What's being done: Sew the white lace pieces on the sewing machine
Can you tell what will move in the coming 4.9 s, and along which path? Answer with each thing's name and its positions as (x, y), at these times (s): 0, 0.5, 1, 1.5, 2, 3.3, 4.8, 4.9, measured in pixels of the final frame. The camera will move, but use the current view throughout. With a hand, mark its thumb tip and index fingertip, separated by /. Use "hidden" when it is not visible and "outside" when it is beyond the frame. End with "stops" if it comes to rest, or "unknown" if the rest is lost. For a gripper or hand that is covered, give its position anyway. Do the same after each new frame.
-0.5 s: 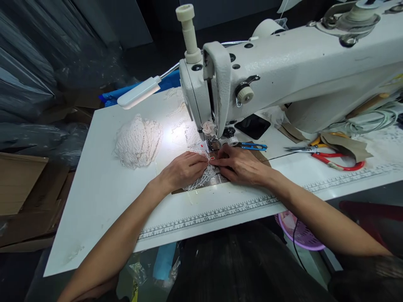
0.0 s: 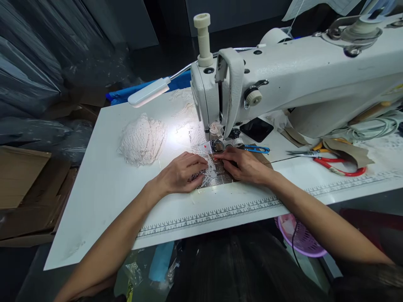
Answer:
white openwork lace piece: (205, 170) (206, 170) (207, 170) (196, 174) (194, 175) (194, 176) (200, 172) (202, 171)
sheer white lace piece: hidden hidden hidden hidden (143, 148) (137, 214) (179, 214) (179, 214)
left hand: (205, 175)/(210, 171) (208, 170)/(210, 171) (209, 172)/(212, 173) (194, 157)/(191, 152) (134, 143)/(133, 148) (142, 187)/(141, 187) (196, 190)/(194, 179) (199, 192)/(199, 186)
right hand: (224, 164)/(211, 158) (220, 166)/(210, 160) (228, 161)/(215, 157) (217, 170)/(218, 173) (217, 169)/(217, 170) (220, 174)/(221, 167) (217, 168)/(217, 160) (218, 169)/(218, 163)

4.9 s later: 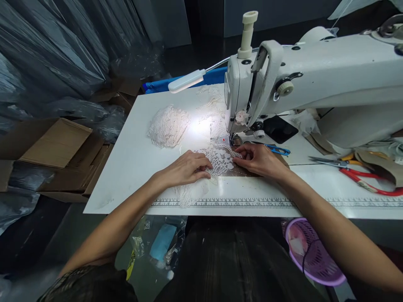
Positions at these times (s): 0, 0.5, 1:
white openwork lace piece: (218, 159) (225, 161) (227, 162)
sheer white lace piece: (192, 191) (207, 181) (212, 175)
left hand: (212, 176)/(212, 172) (228, 161)/(226, 159) (239, 153)/(232, 153)
right hand: (233, 159)/(234, 155) (236, 155)/(234, 154) (238, 153)/(235, 151)

